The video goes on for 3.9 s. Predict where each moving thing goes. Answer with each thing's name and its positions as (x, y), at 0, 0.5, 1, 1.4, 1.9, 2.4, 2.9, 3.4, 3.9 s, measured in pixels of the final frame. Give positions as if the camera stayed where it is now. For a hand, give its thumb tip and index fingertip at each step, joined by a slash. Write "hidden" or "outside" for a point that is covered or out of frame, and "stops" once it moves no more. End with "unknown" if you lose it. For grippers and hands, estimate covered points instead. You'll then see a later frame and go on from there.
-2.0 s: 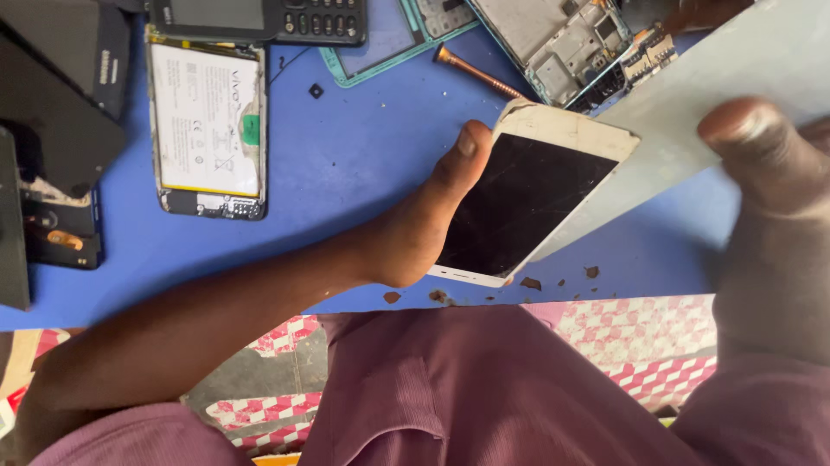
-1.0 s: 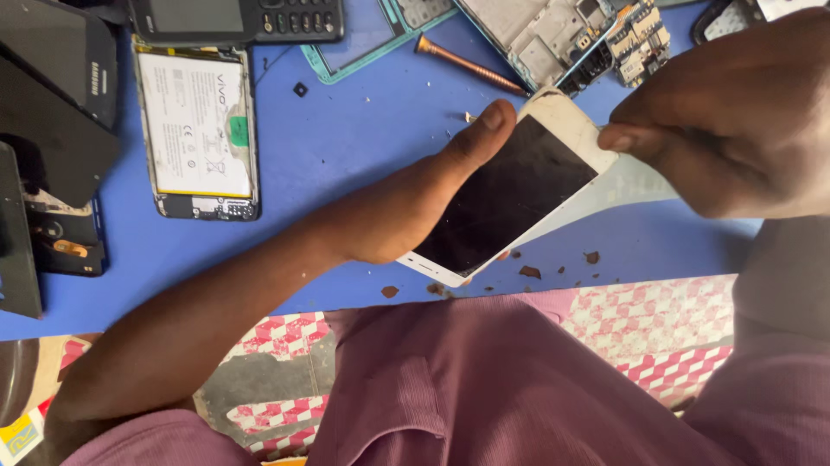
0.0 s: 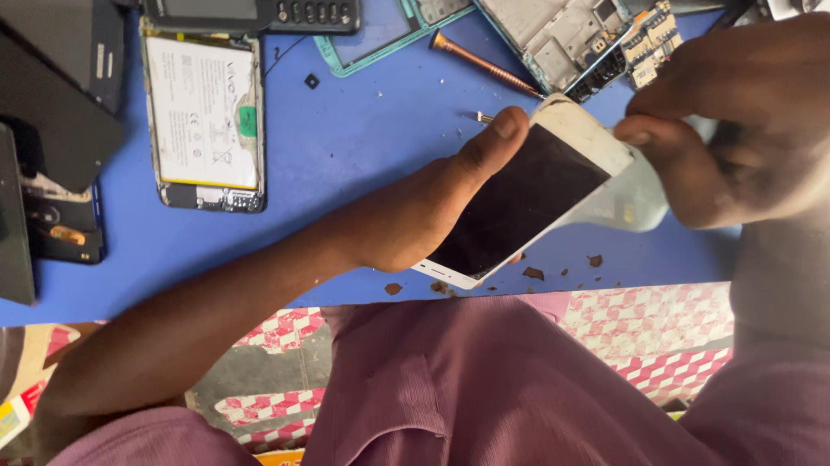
white smartphone with cracked screen: (519, 197) (523, 197) (512, 197) (510, 194) (518, 189) (523, 190) (525, 187) (505, 166) (515, 177)
pale grey-green plastic sheet: (635, 194) (639, 201) (633, 194) (642, 197) (634, 196) (634, 190) (648, 133) (687, 61) (671, 107)
left hand: (505, 120)/(525, 117) (517, 110)/(545, 162) (511, 108)/(551, 118) (514, 91)/(563, 146) (514, 93)/(552, 163) (529, 93)/(572, 165) (515, 89)/(573, 107) (460, 55)/(561, 85) (471, 74)/(562, 143)
right hand: (622, 117)/(634, 113) (633, 127)/(639, 118) (633, 116)/(637, 111) (640, 112)/(644, 101) (627, 102)/(640, 96) (613, 103)/(629, 93) (613, 104)/(637, 81) (704, 39)/(697, 39) (710, 70)/(720, 58)

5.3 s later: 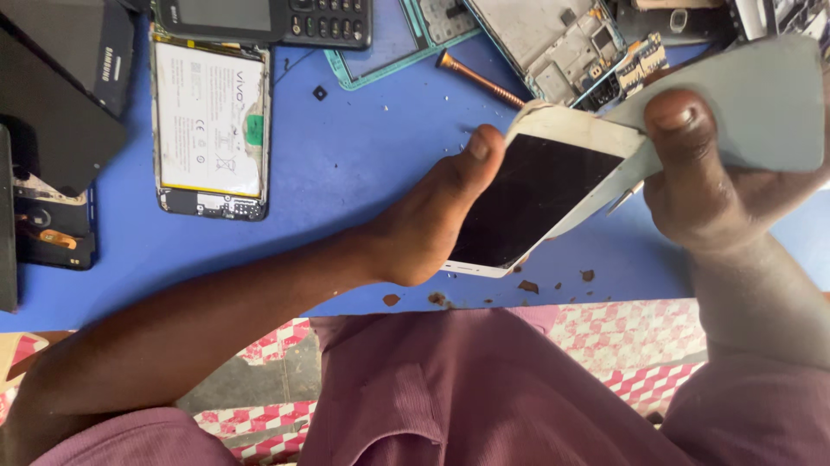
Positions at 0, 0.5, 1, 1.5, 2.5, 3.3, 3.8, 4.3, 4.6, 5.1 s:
white smartphone with cracked screen: (534, 197) (522, 183) (515, 172) (512, 157) (524, 139) (509, 144) (507, 146) (503, 152) stops
pale grey-green plastic sheet: (674, 129) (690, 64) (679, 63) (661, 60) (669, 69) (626, 80) (606, 107) (598, 109) (596, 110) (604, 103)
left hand: (487, 134)/(477, 186) (445, 127)/(530, 171) (441, 136)/(519, 130) (425, 120)/(493, 92) (442, 102)/(485, 62) (468, 86)/(525, 82) (489, 110)/(529, 78) (495, 147)/(524, 117) (503, 159)/(523, 112) (483, 121)/(520, 122)
right hand: (664, 109)/(696, 87) (579, 168)/(605, 119) (559, 163)/(576, 125) (548, 169)/(567, 130) (545, 175)/(554, 148) (532, 167)/(533, 135) (507, 192)/(496, 171) (501, 194)/(498, 174) (503, 197)/(503, 182) (504, 196)/(498, 175)

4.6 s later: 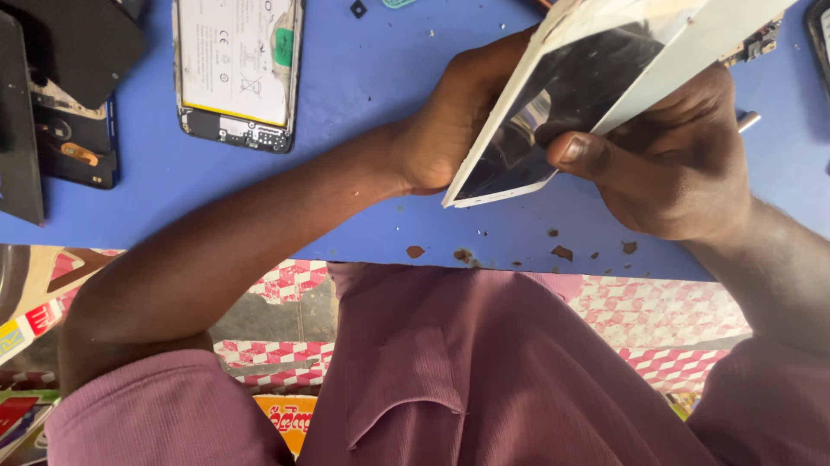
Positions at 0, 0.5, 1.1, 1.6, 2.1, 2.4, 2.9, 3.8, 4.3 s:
white smartphone with cracked screen: (555, 106) (555, 102) (552, 107) (550, 111) (601, 181) (634, 222) (636, 199) (539, 157) (531, 157)
pale grey-green plastic sheet: (694, 49) (706, 40) (714, 35) (714, 34) (802, 134) (819, 230) outside outside outside
left hand: (557, 111)/(587, 57) (539, 65)/(581, 69) (518, 35)/(575, 61) (524, 38)/(584, 56) (622, 112)/(600, 98) (594, 168)/(579, 130) (580, 110)/(584, 109) (540, 38)/(610, 53) (558, 46)/(617, 11)
right hand: (557, 154)/(560, 135) (558, 152)/(555, 127) (551, 157)/(545, 128) (551, 158)/(544, 110) (621, 152)/(629, 110) (620, 149)/(626, 110) (659, 149)/(671, 100) (590, 173)/(558, 107) (557, 155)/(541, 97)

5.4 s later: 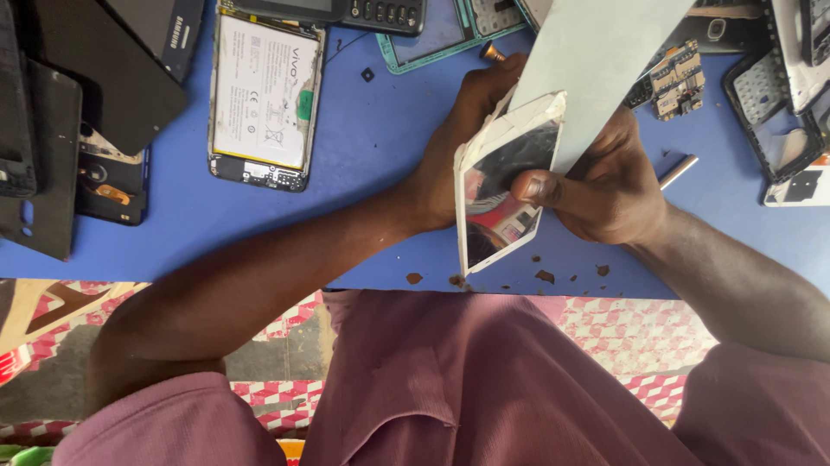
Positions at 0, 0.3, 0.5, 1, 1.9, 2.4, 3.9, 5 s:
white smartphone with cracked screen: (506, 188) (504, 187) (510, 183) (506, 145) (505, 220) (502, 223) (495, 245) (491, 250)
pale grey-green plastic sheet: (597, 65) (594, 65) (593, 64) (583, 58) (586, 166) (572, 195) (559, 217) (556, 228)
left hand: (540, 168)/(524, 75) (533, 153)/(533, 70) (540, 154)/(540, 69) (492, 40)/(560, 55) (542, 170)/(576, 145) (543, 165)/(577, 148) (532, 177)/(563, 181) (524, 175)/(554, 193)
right hand: (525, 189)/(511, 152) (527, 187)/(512, 151) (531, 174)/(515, 153) (599, 94)/(599, 113) (545, 119)/(560, 106) (520, 129)/(532, 121) (529, 143)/(531, 136) (498, 166)/(501, 156)

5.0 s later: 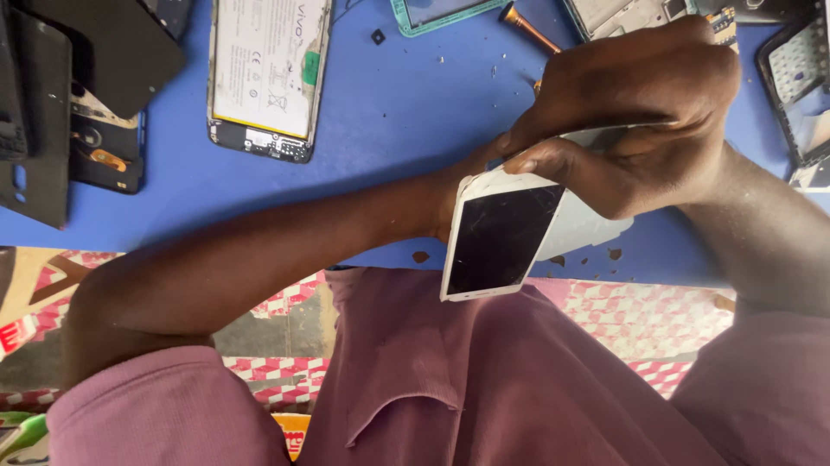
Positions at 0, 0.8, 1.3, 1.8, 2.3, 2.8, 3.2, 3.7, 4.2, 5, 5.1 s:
white smartphone with cracked screen: (503, 237) (517, 143) (509, 145) (513, 159) (503, 141) (496, 172) (500, 171) (500, 169) (517, 138) (509, 142) (516, 153)
pale grey-green plastic sheet: (581, 214) (658, 93) (640, 104) (623, 136) (645, 100) (625, 163) (607, 163) (619, 155) (628, 82) (619, 117) (622, 134)
left hand: (541, 158)/(572, 177) outside/(597, 58) outside/(568, 49) outside/(563, 79) outside/(563, 39) (557, 3)/(566, 39) (558, 9)/(566, 44) (555, 12)/(565, 68) outside/(565, 44) outside/(580, 64) outside/(567, 87)
right hand: (520, 144)/(524, 134) (620, 32)/(629, 16) (615, 24)/(641, 26) (616, 23)/(625, 33) (626, 19)/(641, 54) (605, 70)/(624, 57) (608, 66)/(610, 52) (601, 52)/(612, 55) (652, 19)/(660, 5) (617, 66)/(629, 68) (624, 59)/(627, 64)

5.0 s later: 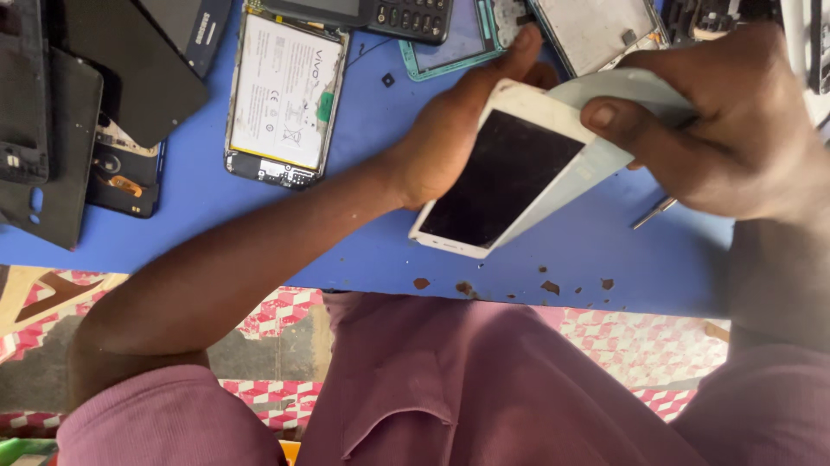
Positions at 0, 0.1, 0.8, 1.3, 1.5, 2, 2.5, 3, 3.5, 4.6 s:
white smartphone with cracked screen: (501, 173) (507, 183) (500, 178) (505, 172) (499, 167) (496, 147) (482, 146) (472, 124) (470, 104) (471, 77)
pale grey-green plastic sheet: (599, 153) (602, 167) (595, 167) (610, 149) (606, 141) (628, 102) (581, 144) (570, 163) (566, 156) (561, 166)
left hand: (533, 17)/(563, 105) (542, 37)/(552, 125) (543, 33)/(573, 125) (545, 22)/(545, 123) (530, 16)/(553, 115) (508, 7)/(555, 67) (497, 18)/(566, 47) (455, 1)/(530, 27) outside/(529, 20) (487, 13)/(501, 19)
right hand: (595, 108)/(607, 110) (600, 103)/(604, 106) (594, 118)/(601, 109) (595, 100)/(598, 107) (597, 97)/(606, 109) (644, 55)/(626, 54) (590, 152)/(583, 126) (556, 157)/(539, 131) (541, 154)/(537, 134) (546, 139)/(540, 129)

